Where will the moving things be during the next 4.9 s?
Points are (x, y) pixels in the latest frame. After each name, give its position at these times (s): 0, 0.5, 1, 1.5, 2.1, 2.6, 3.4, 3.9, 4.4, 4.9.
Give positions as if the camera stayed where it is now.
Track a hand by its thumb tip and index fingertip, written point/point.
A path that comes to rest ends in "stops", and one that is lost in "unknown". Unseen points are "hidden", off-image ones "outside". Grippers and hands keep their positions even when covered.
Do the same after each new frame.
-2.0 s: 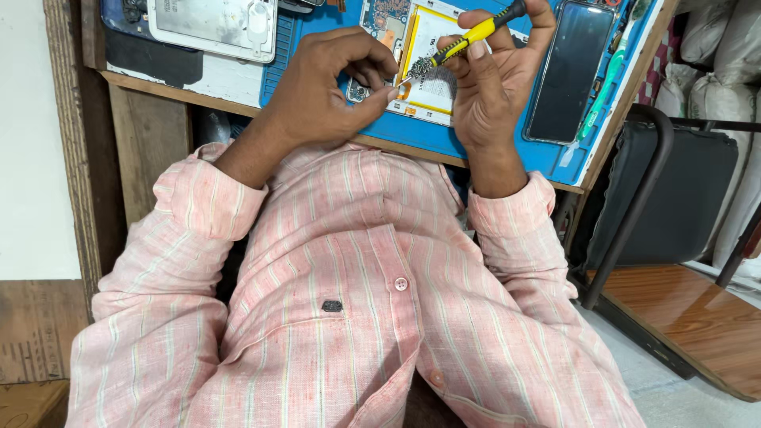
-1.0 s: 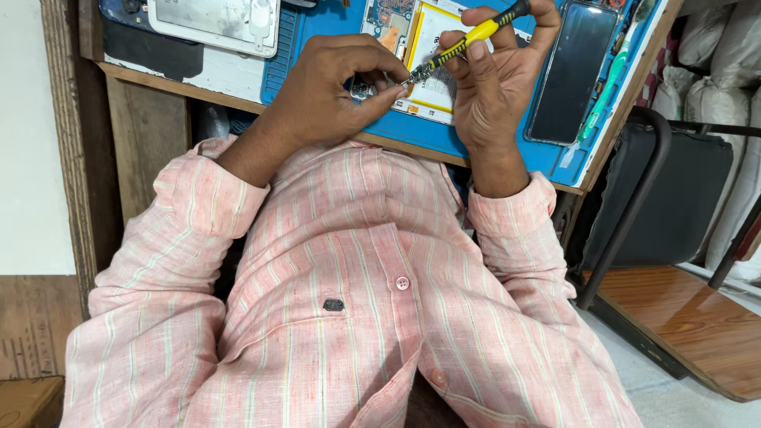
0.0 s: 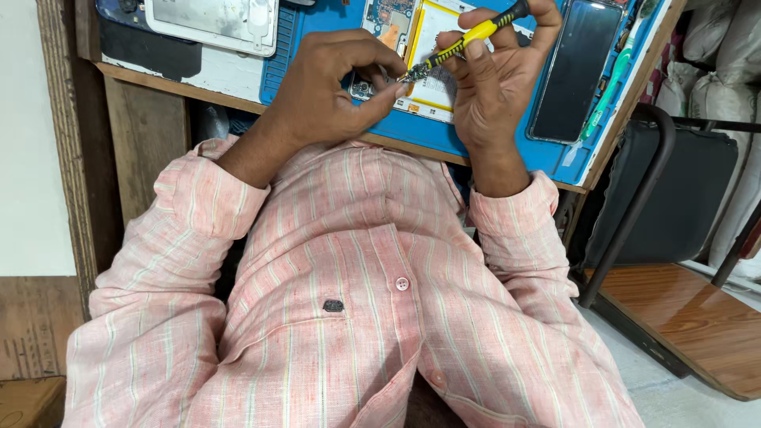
yellow and black screwdriver: (472, 37) (468, 50) (467, 51) (466, 49) (466, 44) (469, 44) (470, 45) (467, 47) (466, 56) (458, 76)
left hand: (402, 90)/(399, 69) (394, 76)/(393, 63) (390, 77)/(393, 61) (401, 94)/(403, 69) (402, 93)/(401, 70) (402, 94)/(405, 79) (402, 88)/(397, 79) (404, 85)/(401, 72) (399, 88)/(400, 66) (395, 78)/(391, 67)
right hand: (477, 46)/(525, 0) (462, 58)/(529, 25) (462, 61)/(528, 29) (467, 61)/(528, 19) (463, 60)/(523, 16) (466, 59)/(524, 17) (468, 56)/(527, 12) (463, 56)/(524, 20) (454, 66)/(523, 37) (443, 87)/(506, 81)

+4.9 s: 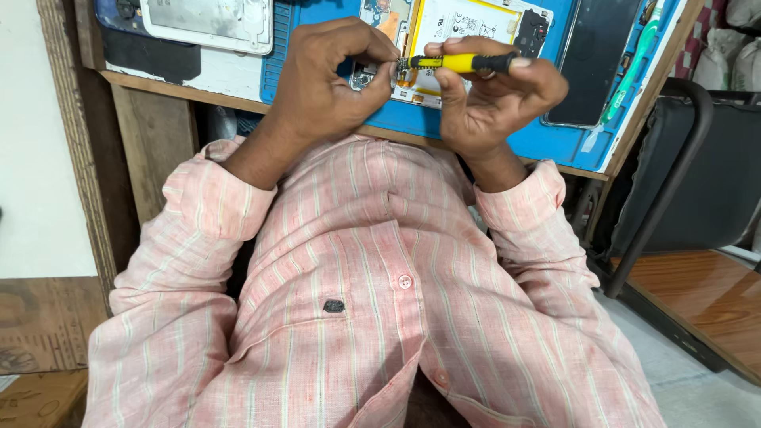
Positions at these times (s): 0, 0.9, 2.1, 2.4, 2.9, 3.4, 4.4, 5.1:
yellow and black screwdriver: (455, 63) (501, 35) (500, 26) (501, 29) (495, 38) (490, 43) (408, 97) (493, 25)
left hand: (391, 68)/(386, 57) (391, 51)/(392, 41) (399, 58)/(398, 45) (399, 57)/(397, 44) (399, 57)/(395, 45) (395, 65)/(395, 48) (349, 20)/(377, 21) (390, 75)/(397, 44)
right hand: (441, 76)/(507, 65) (494, 41)/(575, 20) (495, 37)/(571, 4) (495, 41)/(570, 12) (482, 49)/(564, 30) (480, 52)/(560, 34) (401, 114)/(444, 91) (497, 35)/outside

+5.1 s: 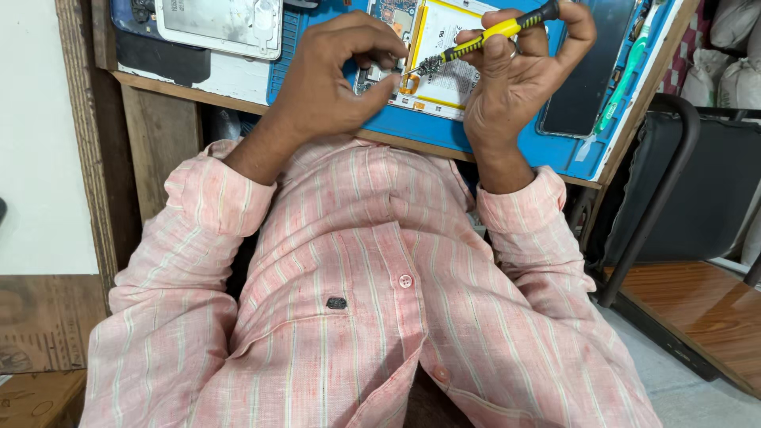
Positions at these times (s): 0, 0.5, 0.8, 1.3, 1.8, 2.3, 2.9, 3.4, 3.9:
yellow and black screwdriver: (491, 36) (484, 42) (488, 43) (497, 47) (490, 51) (543, 30) (466, 66) (427, 52) (406, 48)
left hand: (393, 82)/(399, 53) (407, 83)/(403, 62) (406, 79)/(399, 63) (406, 75)/(400, 61) (402, 74)/(401, 62) (361, 50)/outside (301, 75)/outside (298, 71)/outside (301, 66)/(338, 2)
right hand: (495, 45)/(556, 8) (484, 52)/(552, 16) (486, 55)/(554, 26) (495, 55)/(563, 34) (483, 62)/(555, 43) (540, 38)/(632, 16) (464, 78)/(535, 59) (422, 67)/(483, 43) (400, 62)/(454, 34)

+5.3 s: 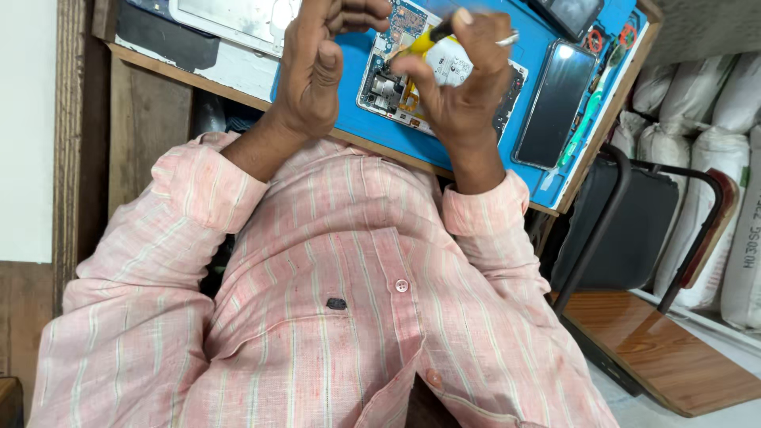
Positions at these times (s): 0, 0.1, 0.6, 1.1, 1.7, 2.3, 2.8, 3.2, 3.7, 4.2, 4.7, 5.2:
yellow and black screwdriver: (419, 46) (413, 50) (417, 48) (416, 44) (423, 44) (417, 44) (424, 42) (419, 44) (422, 44) (525, 52) (489, 54) (449, 68)
left hand: (328, 59)/outside (328, 59)/outside (326, 60)/outside (319, 56)/(356, 28) (370, 119)/(369, 97) (370, 117)/(369, 92) (369, 114)/(367, 94) (370, 113)/(368, 95) (371, 113)/(368, 94) (377, 123)/(375, 65) (385, 116)/(384, 67) (391, 123)/(384, 87)
right hand: (398, 67)/(454, 31) (399, 66)/(443, 33) (386, 66)/(440, 28) (391, 58)/(444, 23) (402, 61)/(457, 29) (397, 57)/(444, 24) (395, 61)/(451, 29) (396, 55)/(450, 22) (402, 58)/(451, 29) (505, 53)/(591, 31) (469, 63)/(542, 36) (442, 83)/(502, 43)

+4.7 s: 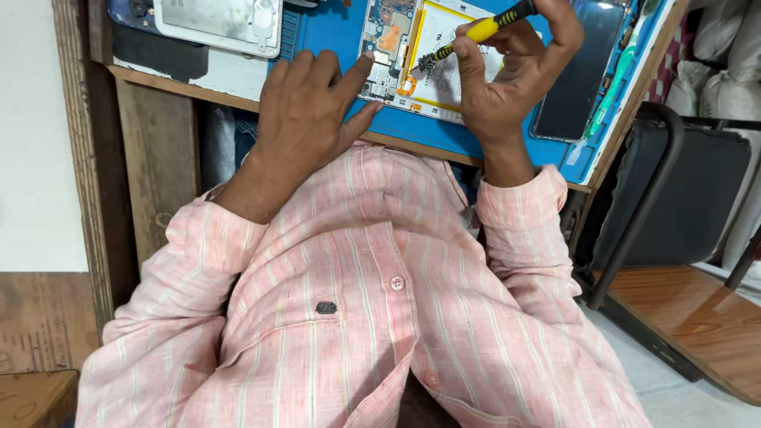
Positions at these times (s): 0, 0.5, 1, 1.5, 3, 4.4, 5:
yellow and black screwdriver: (478, 32) (437, 52) (432, 55) (429, 56) (419, 64) (440, 56) (451, 54)
left hand: (377, 108)/(370, 57) (380, 116)/(368, 79) (375, 108)/(366, 89) (375, 109)/(366, 84) (364, 96)/(361, 84) (360, 81)/(360, 76) (356, 87)/(360, 77)
right hand: (458, 44)/(535, 5) (430, 68)/(494, 18) (434, 65)/(484, 12) (427, 67)/(480, 13) (423, 68)/(474, 29) (435, 68)/(499, 28) (447, 67)/(512, 28)

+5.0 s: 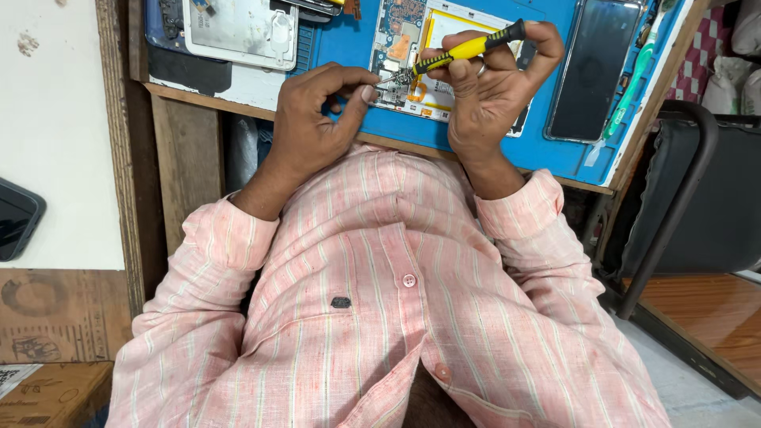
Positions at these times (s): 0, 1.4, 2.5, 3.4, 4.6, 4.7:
yellow and black screwdriver: (460, 52) (456, 61) (489, 67) (423, 101) (422, 83) (397, 83)
left hand: (370, 89)/(374, 80) (376, 93)/(373, 83) (371, 87)/(365, 77) (367, 81)/(367, 76) (355, 80)/(363, 53) (371, 101)/(376, 63)
right hand: (457, 65)/(520, 23) (448, 72)/(515, 37) (481, 73)/(558, 50) (415, 115)/(460, 86) (384, 119)/(436, 75) (389, 108)/(414, 90)

